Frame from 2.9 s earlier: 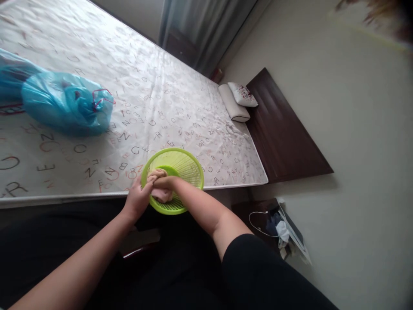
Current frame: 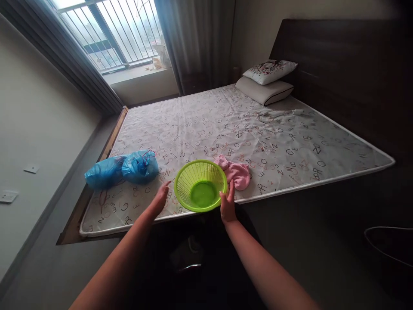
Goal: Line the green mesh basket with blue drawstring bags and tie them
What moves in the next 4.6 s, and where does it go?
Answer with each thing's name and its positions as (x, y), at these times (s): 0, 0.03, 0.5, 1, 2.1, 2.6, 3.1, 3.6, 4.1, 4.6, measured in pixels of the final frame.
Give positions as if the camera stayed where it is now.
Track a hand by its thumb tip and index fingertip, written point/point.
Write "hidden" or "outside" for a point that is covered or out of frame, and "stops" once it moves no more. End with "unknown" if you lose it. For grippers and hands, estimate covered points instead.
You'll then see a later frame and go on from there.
blue drawstring bag: (140, 167) (140, 167) (140, 167) (139, 166) (154, 223) (162, 211) (167, 215) (162, 214) (164, 212) (164, 216)
right hand: (221, 191)/(231, 179) (222, 191)/(232, 180) (222, 189)/(229, 178) (225, 190)/(231, 181) (157, 242)/(167, 229) (163, 241)/(170, 214) (176, 223)/(179, 211) (161, 240)/(166, 225) (173, 224)/(177, 214) (165, 234)/(169, 218)

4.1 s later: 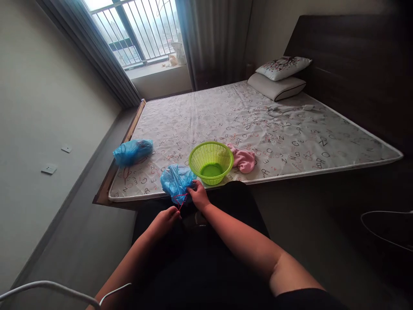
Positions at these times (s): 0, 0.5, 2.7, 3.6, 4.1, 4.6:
blue drawstring bag: (178, 183) (178, 186) (169, 189) (167, 198) (161, 184) (169, 186)
left hand: (180, 212)/(179, 218) (175, 199)/(175, 191) (141, 194)/(139, 196) (137, 194)/(136, 193) (150, 200)/(152, 198) (175, 200)/(173, 200)
right hand: (186, 188)/(190, 183) (180, 193)/(183, 184) (194, 191)/(191, 187) (191, 205)/(191, 204) (188, 188)/(186, 188) (182, 194)/(180, 195)

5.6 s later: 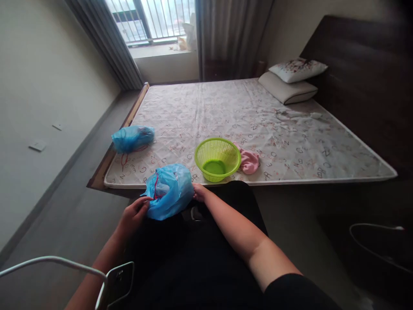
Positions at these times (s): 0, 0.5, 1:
blue drawstring bag: (169, 191) (163, 172) (155, 123)
left hand: (151, 203)/(152, 201) (150, 199)/(141, 191) (155, 199)/(153, 191)
right hand: (185, 182)/(185, 185) (165, 142)/(164, 143) (152, 95)/(150, 98)

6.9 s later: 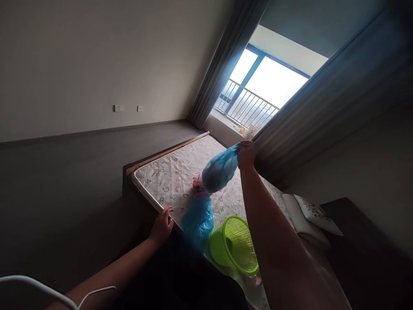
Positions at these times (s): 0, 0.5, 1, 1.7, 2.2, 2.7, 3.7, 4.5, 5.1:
blue drawstring bag: (220, 170) (215, 152) (257, 208) (199, 196) (191, 215) (179, 244) (186, 264) (186, 260) (182, 269)
right hand: (237, 149)/(232, 147) (240, 151)/(235, 149) (231, 181)/(224, 178) (222, 189)/(217, 187) unknown

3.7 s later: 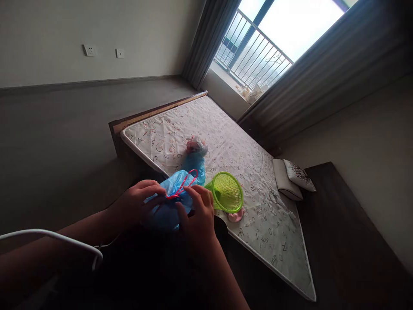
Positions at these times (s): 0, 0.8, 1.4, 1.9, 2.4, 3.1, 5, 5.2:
blue drawstring bag: (173, 200) (174, 198) (171, 204) (173, 202) (175, 205) (164, 205) (185, 210) (175, 210)
left hand: (164, 197)/(165, 198) (165, 206)/(167, 206) (168, 212)/(164, 213) (166, 199)/(161, 201) (172, 210)/(174, 212) (134, 166)/(133, 150) (188, 192)/(181, 194) unknown
right hand: (180, 202)/(181, 190) (172, 204)/(170, 198) (182, 201)/(179, 201) (185, 211)/(190, 216) (193, 199)/(195, 196) (186, 214)/(183, 207) (218, 213)/(214, 214) (199, 212)/(197, 212)

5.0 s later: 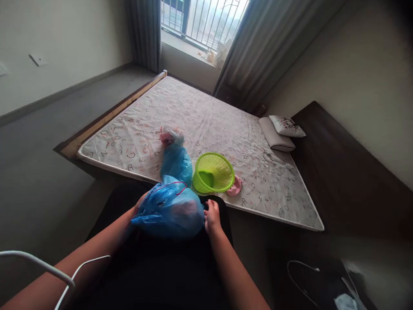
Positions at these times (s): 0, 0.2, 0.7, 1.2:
blue drawstring bag: (170, 210) (161, 214) (146, 165) (128, 124)
right hand: (209, 198)/(207, 200) (187, 205)/(188, 205) (159, 142)/(158, 142) (149, 84)/(144, 88)

